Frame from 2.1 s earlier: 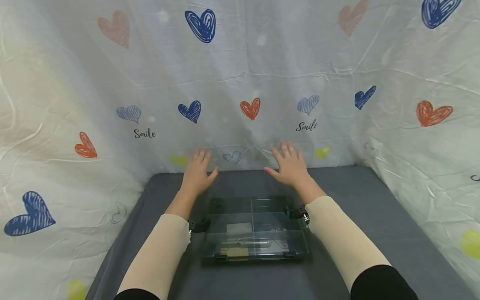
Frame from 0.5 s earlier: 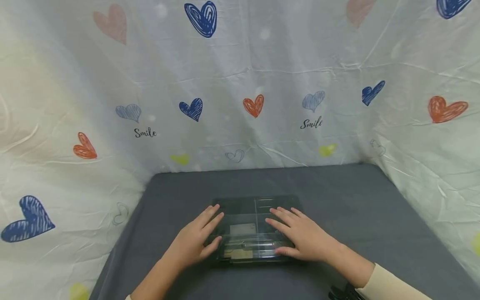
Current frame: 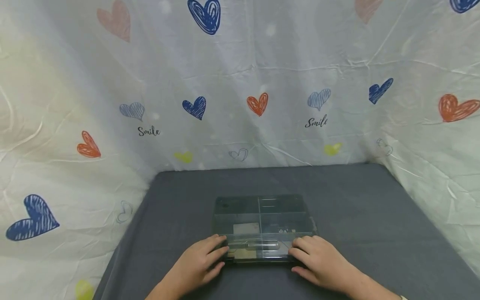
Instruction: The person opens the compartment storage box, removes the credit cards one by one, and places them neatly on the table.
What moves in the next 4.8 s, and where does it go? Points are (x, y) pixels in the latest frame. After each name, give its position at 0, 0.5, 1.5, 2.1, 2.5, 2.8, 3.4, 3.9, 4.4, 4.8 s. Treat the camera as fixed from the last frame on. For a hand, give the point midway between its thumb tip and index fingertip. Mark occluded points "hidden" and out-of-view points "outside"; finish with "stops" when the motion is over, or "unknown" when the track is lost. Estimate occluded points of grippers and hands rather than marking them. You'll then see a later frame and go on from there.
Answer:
left hand: (224, 257) (224, 264) (227, 258) (226, 264) (229, 266) (230, 260) (227, 258) (214, 246) (214, 245) (211, 232)
right hand: (287, 262) (296, 261) (299, 260) (296, 264) (297, 256) (295, 255) (297, 254) (307, 245) (307, 243) (309, 229)

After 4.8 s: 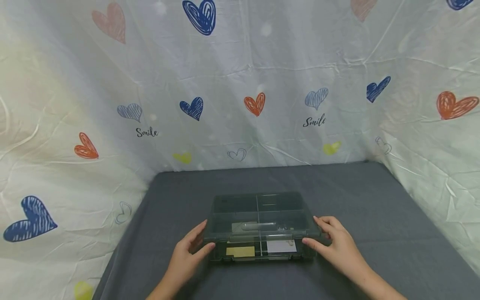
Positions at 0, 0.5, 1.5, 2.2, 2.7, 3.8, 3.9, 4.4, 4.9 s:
translucent dark compartment box with hinged lid: (259, 224) (259, 223) (258, 207) (257, 203) (257, 204) (257, 212) stops
left hand: (209, 232) (204, 208) (207, 176) (210, 167) (212, 166) (216, 172) (215, 173) (217, 176) (214, 180)
right hand: (307, 228) (306, 203) (295, 169) (289, 160) (284, 161) (281, 169) (281, 170) (283, 169) (281, 175)

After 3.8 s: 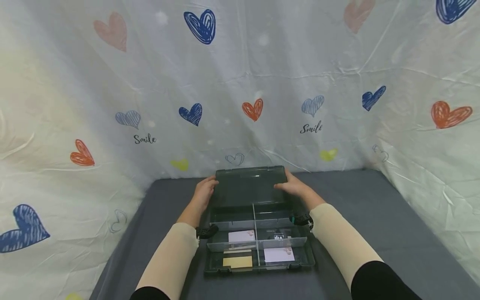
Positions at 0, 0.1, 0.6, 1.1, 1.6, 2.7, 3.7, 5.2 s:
black VIP card: (279, 237) (279, 237) (279, 237) (279, 237) (279, 237) (276, 236) (271, 236) (271, 227)
left hand: (214, 179) (214, 180) (215, 183) (212, 187) (210, 223) (210, 244) stops
right hand: (280, 176) (280, 177) (281, 176) (280, 182) (291, 208) (284, 234) (277, 230) (278, 219)

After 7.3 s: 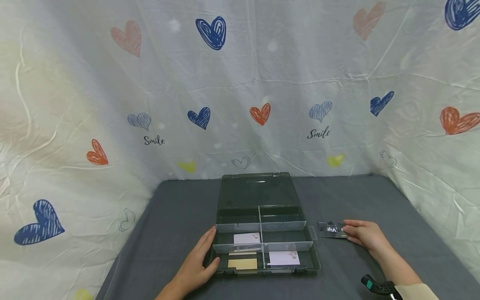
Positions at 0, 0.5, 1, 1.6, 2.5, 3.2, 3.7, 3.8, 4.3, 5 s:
right hand: (343, 225) (345, 223) (348, 224) (341, 216) (309, 235) (294, 256) (289, 258) (288, 258) (286, 256) (284, 248)

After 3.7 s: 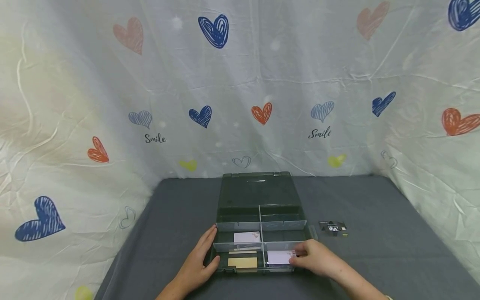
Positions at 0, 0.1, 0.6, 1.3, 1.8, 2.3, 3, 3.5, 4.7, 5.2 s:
white card with black stripe: (282, 258) (280, 258) (278, 258) (276, 255) (276, 254) (279, 250) (290, 237) (312, 226) (367, 221) (369, 225)
right hand: (289, 258) (288, 257) (286, 256) (284, 247) (278, 249) (286, 242) (300, 229) (320, 220) (374, 219) unknown

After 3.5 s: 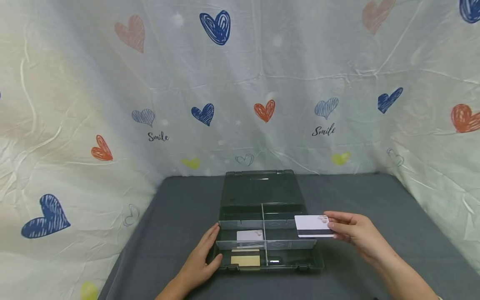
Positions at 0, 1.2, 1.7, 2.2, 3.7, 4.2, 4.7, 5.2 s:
white card with black stripe: (314, 226) (370, 222) (373, 225) stops
right hand: (324, 219) (380, 219) unknown

